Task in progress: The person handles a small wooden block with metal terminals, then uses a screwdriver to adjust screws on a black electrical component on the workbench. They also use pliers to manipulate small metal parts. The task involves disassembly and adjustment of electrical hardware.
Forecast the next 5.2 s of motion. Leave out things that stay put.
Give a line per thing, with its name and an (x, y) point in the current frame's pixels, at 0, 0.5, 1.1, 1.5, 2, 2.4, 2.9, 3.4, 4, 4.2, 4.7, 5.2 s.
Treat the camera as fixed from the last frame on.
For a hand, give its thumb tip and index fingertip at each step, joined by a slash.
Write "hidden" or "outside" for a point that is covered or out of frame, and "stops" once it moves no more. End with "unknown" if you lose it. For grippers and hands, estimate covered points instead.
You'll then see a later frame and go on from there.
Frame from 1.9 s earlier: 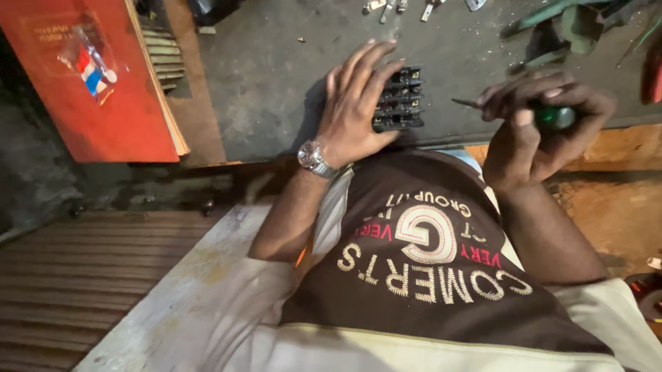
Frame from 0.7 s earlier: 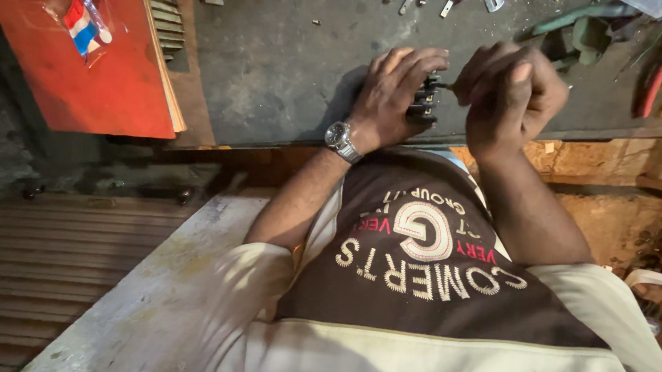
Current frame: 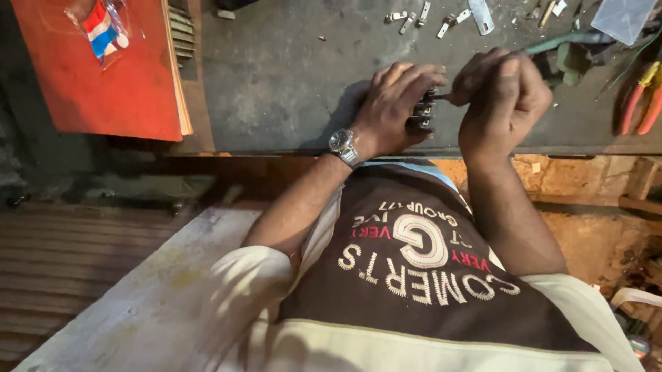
black electrical contactor block: (422, 110) (418, 91) (418, 91) (418, 91) (418, 91) (418, 91) (441, 103) (400, 105) (398, 128) (398, 131) stops
green-handled screwdriver: (447, 97) hidden hidden hidden hidden hidden hidden hidden (470, 113) (465, 137) (438, 137) (439, 134)
left hand: (427, 130)/(442, 82) (454, 133)/(482, 33) (505, 155)/(529, 132) (499, 186)/(528, 161) (527, 119)/(531, 115) (483, 94)/(494, 77) (448, 112)/(452, 72) (410, 135)/(401, 66) (399, 161)/(408, 91) (401, 164)/(416, 92) (402, 164)/(427, 101) (405, 166)/(431, 122)
right hand: (520, 65)/(484, 89) (492, 83)/(469, 108) (441, 143)/(439, 147) (442, 177)/(438, 179) (465, 162)/(453, 164) (469, 123)/(461, 130) (483, 101)/(467, 113) (477, 99)/(463, 113) (526, 127)/(500, 133) (550, 170)/(518, 170) (504, 146)/(484, 157) (505, 131)/(483, 147)

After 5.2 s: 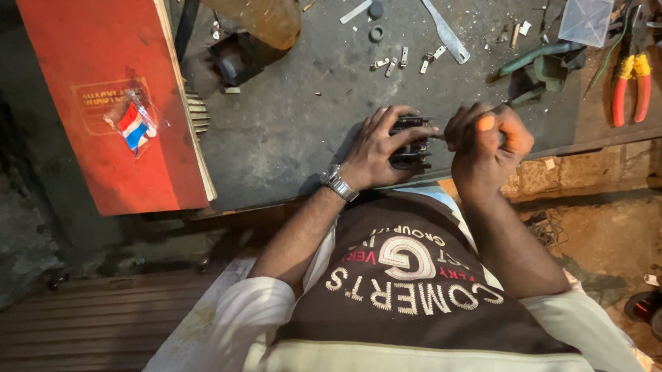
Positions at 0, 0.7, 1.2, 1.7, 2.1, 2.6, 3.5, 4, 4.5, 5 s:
black electrical contactor block: (411, 145) (415, 145) (417, 148) (416, 148) (412, 144) (411, 149) (418, 142) (423, 127) stops
green-handled screwdriver: (442, 136) (436, 139) (452, 139) (468, 138) (479, 137) (511, 155) (503, 153) (499, 133) (480, 133) (478, 129)
left hand: (420, 170)/(434, 131) (421, 171)/(427, 113) (427, 168)/(438, 122) (426, 167)/(440, 120) (423, 171)/(413, 103) (405, 176)/(410, 118) (419, 168)/(417, 117) (428, 161)/(417, 103) (430, 158)/(421, 101) (431, 162)/(425, 104)
right hand: (489, 124)/(478, 139) (489, 129)/(470, 143) (476, 119)/(463, 140) (467, 138)/(470, 152) (501, 121)/(497, 121) (558, 151)/(536, 156) (507, 155)/(525, 146) (506, 138)/(525, 120) (481, 138)/(497, 116) (488, 127)/(503, 108)

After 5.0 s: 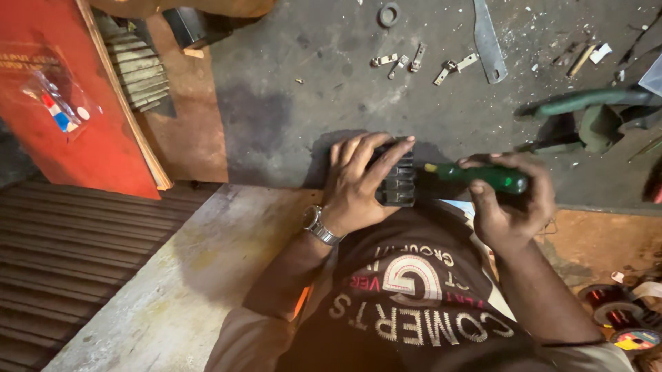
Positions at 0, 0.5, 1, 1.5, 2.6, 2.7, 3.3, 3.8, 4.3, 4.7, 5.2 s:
black electrical contactor block: (397, 176) (398, 175) (399, 185) (368, 173) stops
green-handled screwdriver: (468, 175) (460, 186) (434, 206) hidden (411, 185) (411, 185) (413, 186) (408, 189) (402, 187) (364, 189) (355, 221)
red and yellow handled pliers: outside outside outside outside outside (654, 294) (521, 289) (527, 281) (460, 231) (522, 206) (505, 175)
left hand: (405, 195)/(411, 141) (406, 193)/(413, 145) (416, 207)/(415, 143) (397, 207)/(407, 166) (409, 181)/(412, 173) (409, 182)/(413, 173) (408, 180)/(414, 177) (408, 186)/(411, 179) (405, 186)/(407, 174) (380, 189)/(380, 181) (371, 211)/(361, 210)
right hand: (479, 176)/(505, 161) (464, 193)/(491, 175) (421, 205)/(461, 194) (381, 222)/(405, 197) (648, 229)/outside (586, 247)/(625, 240) (498, 253)/(529, 254) (468, 242)/(500, 236) (474, 232)/(489, 229) (503, 208)/(520, 221) (493, 192)/(519, 177)

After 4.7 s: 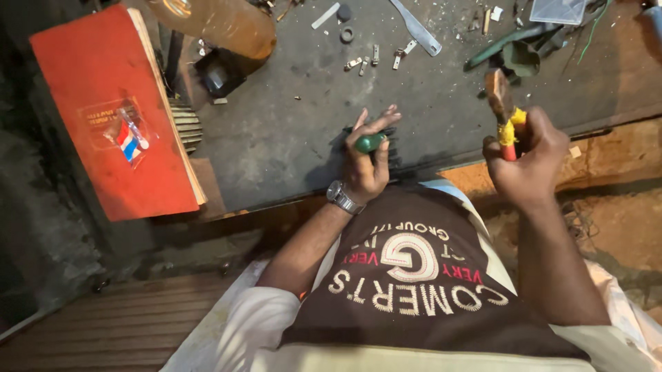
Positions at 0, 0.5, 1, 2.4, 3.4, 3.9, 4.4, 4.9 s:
black electrical contactor block: (372, 148) (372, 148) (372, 148) (384, 147) (384, 148) (386, 151) (366, 136) (366, 136)
green-handled screwdriver: (369, 143) (369, 169) (375, 171) (453, 135) (431, 134) (409, 137) (405, 140) (401, 143)
red and yellow handled pliers: (509, 124) (489, 119) (474, 92) (469, 83) (469, 83) (469, 83) (469, 83) (463, 87)
left hand: (383, 140)/(380, 129) (381, 163)/(370, 150) (389, 169)/(377, 148) (393, 170)/(392, 112) (393, 167)/(388, 111) (410, 174)/(392, 107) (415, 153)/(415, 131) (411, 139)/(409, 133)
right hand: (497, 138)/(516, 141) (487, 138)/(502, 117) (482, 126)/(495, 88) (466, 146)/(482, 118) (446, 148)/(453, 122) (429, 152)/(427, 129) (411, 161)/(400, 133) (460, 108)/(484, 89)

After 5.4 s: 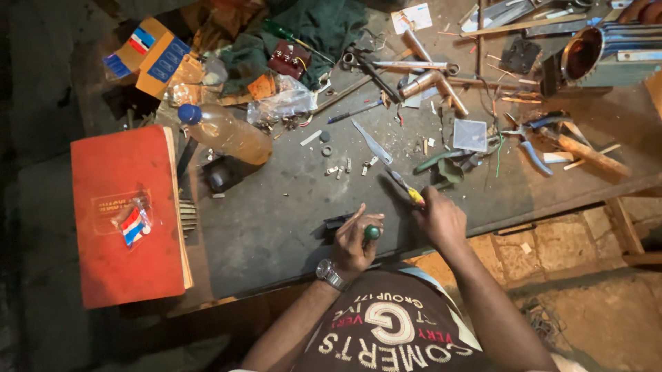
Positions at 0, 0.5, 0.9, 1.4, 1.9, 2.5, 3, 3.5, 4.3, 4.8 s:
green-handled screwdriver: (371, 232) (371, 232) (371, 231) (371, 230) (367, 243) (350, 246) (352, 247) (348, 250) (344, 255) (342, 251)
red and yellow handled pliers: (414, 195) (422, 226) (407, 235) (424, 234) (456, 247) (380, 253) (387, 266) (438, 264) (427, 276) (379, 278)
left hand: (380, 230)/(376, 225) (377, 231)/(373, 222) (375, 228)/(375, 222) (376, 230)/(374, 222) (375, 239)/(370, 233) (367, 241)/(360, 237) (366, 240)/(359, 238) (361, 240)/(359, 239) (358, 245)/(351, 241) (357, 244)/(348, 242)
right hand: (416, 211)/(425, 197) (435, 226)/(431, 206) (432, 241)/(414, 215) (423, 239)/(413, 213) (436, 243)/(433, 214) (402, 265)/(384, 229) (398, 277)/(395, 252) (416, 256)/(422, 242) (417, 279)/(420, 249) (390, 292)/(379, 256)

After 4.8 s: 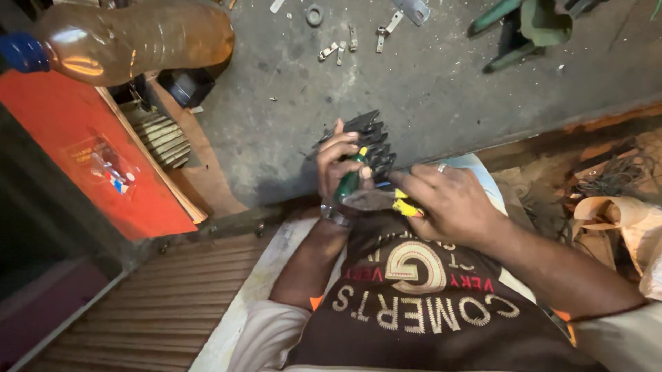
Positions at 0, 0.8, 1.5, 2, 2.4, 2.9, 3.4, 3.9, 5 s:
black electrical contactor block: (366, 143) (366, 143) (366, 143) (357, 154) (368, 148) (375, 151) (337, 165) (333, 163) (244, 145)
green-handled screwdriver: (351, 179) (349, 175) (324, 187) (387, 150) (420, 156) (405, 158) (455, 111) (414, 129) (431, 112)
red and yellow handled pliers: (401, 203) (388, 200) (473, 80) stops
small black plastic part: hidden hidden hidden hidden hidden hidden (382, 131) (382, 131) (391, 141)
left hand: (371, 167)/(359, 164) (367, 164)/(358, 158) (336, 183)/(324, 171) (354, 168)/(336, 145) (356, 158)/(355, 135) (367, 153)/(366, 129) (323, 195)/(317, 148) (365, 183)/(305, 142) (282, 150)/(241, 149)
right hand: (415, 215)/(401, 178) (408, 211)/(399, 184) (431, 136)/(431, 106) (383, 161)/(385, 135) (424, 158)/(435, 136) (417, 159)/(409, 146) (483, 116)/(496, 93) (413, 143)/(401, 115) (427, 130)/(420, 104)

